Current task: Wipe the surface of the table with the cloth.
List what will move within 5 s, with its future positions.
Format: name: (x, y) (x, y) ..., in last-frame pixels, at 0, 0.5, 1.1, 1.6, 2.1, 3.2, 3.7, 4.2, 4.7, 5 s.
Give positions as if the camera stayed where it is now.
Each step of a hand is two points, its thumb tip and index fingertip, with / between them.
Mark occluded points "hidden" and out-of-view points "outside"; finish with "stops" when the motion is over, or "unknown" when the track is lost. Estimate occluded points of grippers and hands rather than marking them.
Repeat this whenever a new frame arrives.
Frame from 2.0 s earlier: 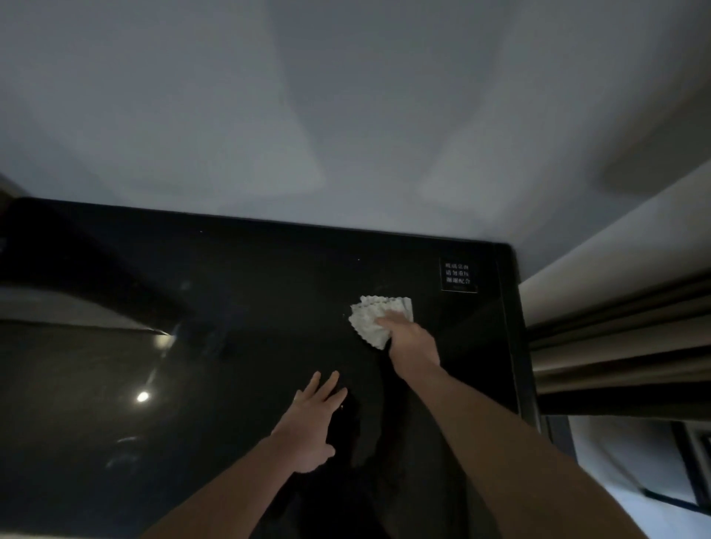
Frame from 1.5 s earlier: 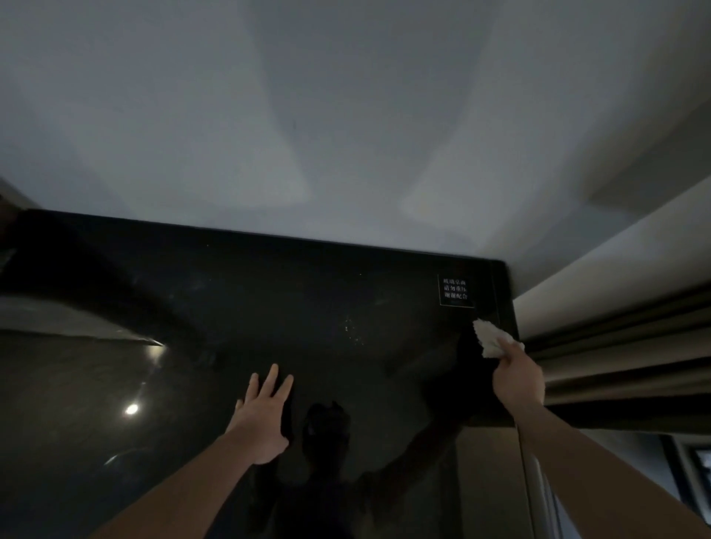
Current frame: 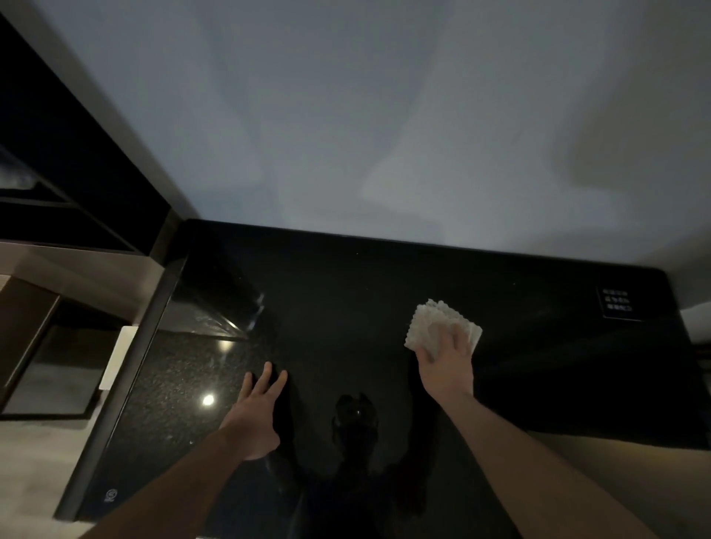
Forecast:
white cleaning cloth: (442, 328) (451, 327) (340, 303) (251, 287) (82, 305) (135, 343) (150, 298) (252, 268) (33, 318) (139, 275)
left hand: (269, 435)/(281, 366) (268, 432)/(283, 365) (155, 402)/(166, 344) (121, 411)/(127, 353) (57, 449)/(81, 421) (62, 465)/(105, 416) (74, 448)/(106, 405) (119, 423)/(117, 366) (108, 431)/(117, 374) (78, 437)/(97, 390)
right hand: (421, 348)/(439, 326) (424, 341)/(460, 322) (314, 319)/(341, 300) (234, 306)/(254, 282) (83, 323)/(96, 301) (111, 357)/(126, 335) (150, 304)/(162, 296) (241, 274)/(250, 263) (46, 301)/(66, 298) (142, 288)/(151, 268)

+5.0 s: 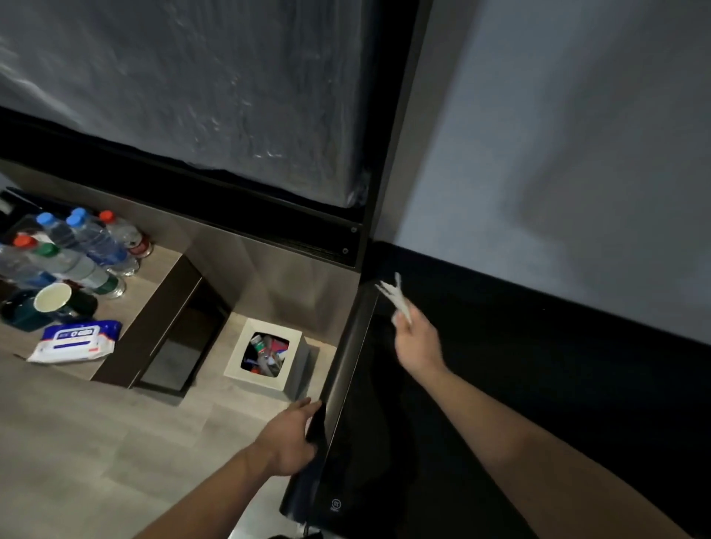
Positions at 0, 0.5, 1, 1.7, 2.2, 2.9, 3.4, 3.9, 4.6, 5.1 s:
white cleaning cloth: (396, 299) (415, 355) (423, 356) (436, 321) (517, 347) (703, 404) outside outside outside outside
left hand: (314, 440)/(317, 395) (382, 424)/(390, 374) (432, 422)/(426, 371) (443, 381)/(444, 335) (530, 413)/(522, 361) outside/(702, 417) outside (650, 490)/(642, 421) stops
right hand: (399, 312)/(400, 293) (456, 411)/(471, 376) (582, 499)/(594, 456) (621, 511)/(636, 469) (695, 519)/(704, 478) outside outside outside outside outside

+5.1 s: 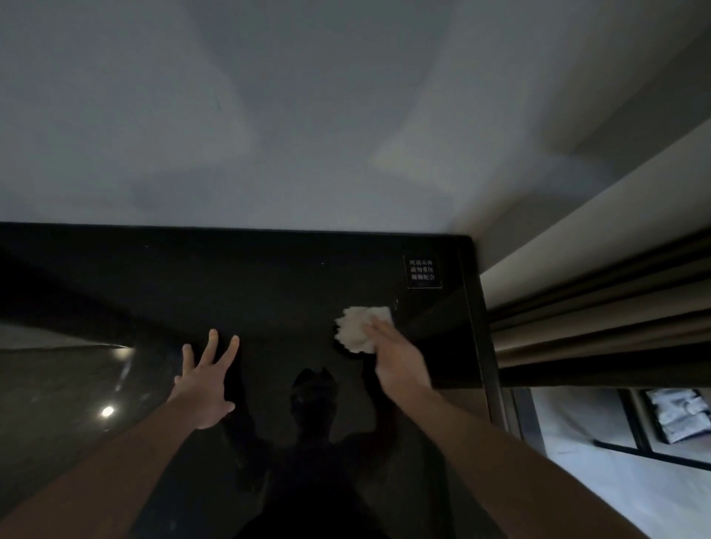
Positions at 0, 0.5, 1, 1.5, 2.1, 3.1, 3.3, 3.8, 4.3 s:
white cleaning cloth: (363, 328) (426, 307) (413, 327) (489, 352) (399, 335) (453, 302) (443, 295) (335, 269) (384, 283)
left hand: (230, 409)/(234, 336) (229, 410)/(234, 336) (230, 409)/(236, 336) (232, 409)/(235, 336) (234, 408)/(234, 336) (229, 409)/(234, 335) (229, 408)/(235, 335) (227, 407)/(235, 334) (216, 395)/(225, 333)
right hand: (384, 351)/(366, 317) (448, 324)/(436, 292) (434, 354)/(418, 320) (495, 370)/(492, 360) (416, 366)/(400, 326) (436, 312)/(454, 292) (430, 314)/(441, 281) (329, 297)/(318, 262) (375, 303)/(373, 275)

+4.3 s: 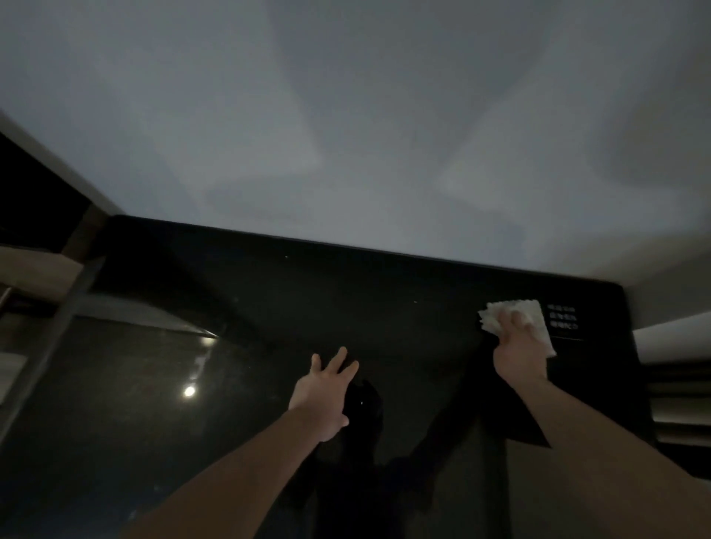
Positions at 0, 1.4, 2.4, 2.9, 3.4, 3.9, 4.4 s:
white cleaning cloth: (519, 325) (421, 321) (214, 253) (42, 285) (102, 269) (162, 297) (54, 287)
left hand: (345, 416)/(357, 353) (172, 398)/(173, 327) (45, 365)/(33, 333) outside outside/(25, 378) (2, 412)/(35, 367) outside/(30, 361)
right hand: (506, 345)/(504, 314) (389, 344)/(410, 307) (197, 279)/(207, 244) (29, 304)/(27, 278) (111, 283)/(108, 257) (149, 330)/(162, 292) (73, 310)/(59, 277)

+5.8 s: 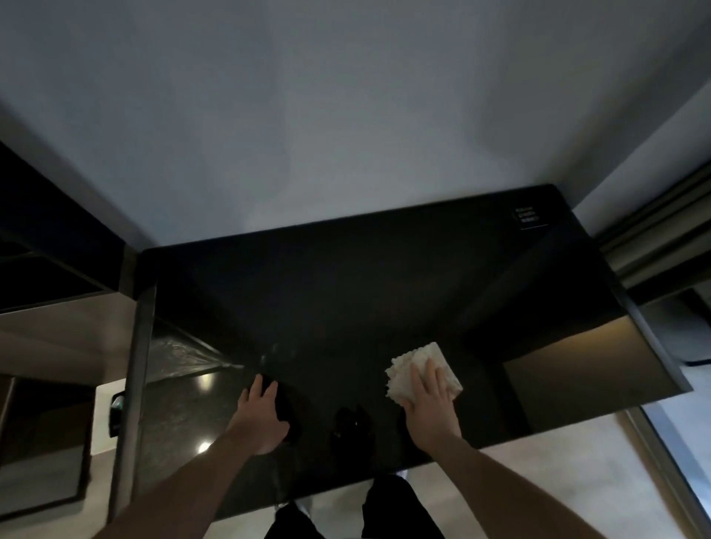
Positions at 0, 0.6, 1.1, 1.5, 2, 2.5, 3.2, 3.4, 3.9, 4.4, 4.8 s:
white cleaning cloth: (422, 374) (522, 389) (516, 401) (506, 409) (380, 458) outside outside outside outside outside (4, 307)
left hand: (285, 420)/(269, 379) (397, 408)/(394, 372) (449, 432)/(432, 394) (476, 470)/(452, 431) (392, 518)/(356, 478) outside outside outside outside outside outside
right hand: (408, 395)/(418, 361) (506, 410)/(519, 376) (552, 402)/(568, 378) (534, 407)/(535, 402) (405, 478)/(394, 465) outside outside outside outside outside outside/(4, 301)

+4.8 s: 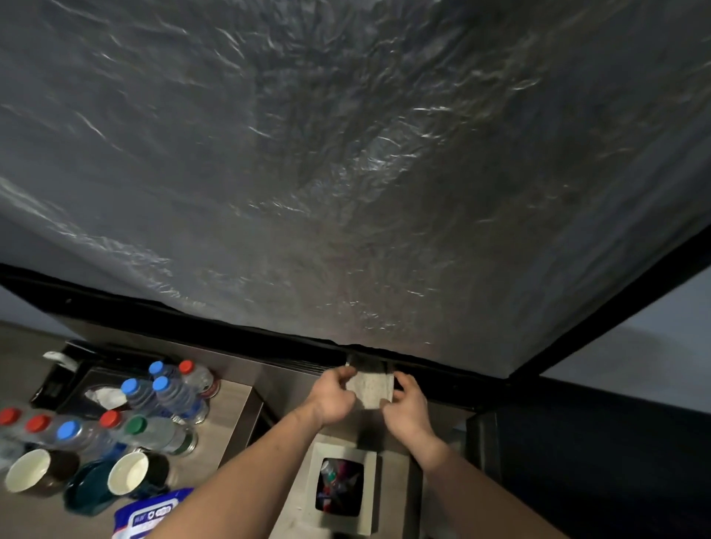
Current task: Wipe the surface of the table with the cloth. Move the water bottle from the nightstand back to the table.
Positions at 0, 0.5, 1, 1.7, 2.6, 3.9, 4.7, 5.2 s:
white cleaning cloth: (370, 380) (368, 366) stops
left hand: (350, 401)/(358, 379) (290, 459)/(296, 418) outside outside outside outside outside outside
right hand: (379, 407)/(384, 381) (351, 448)/(354, 401) outside/(156, 500) (95, 538)/(120, 476) outside outside outside outside

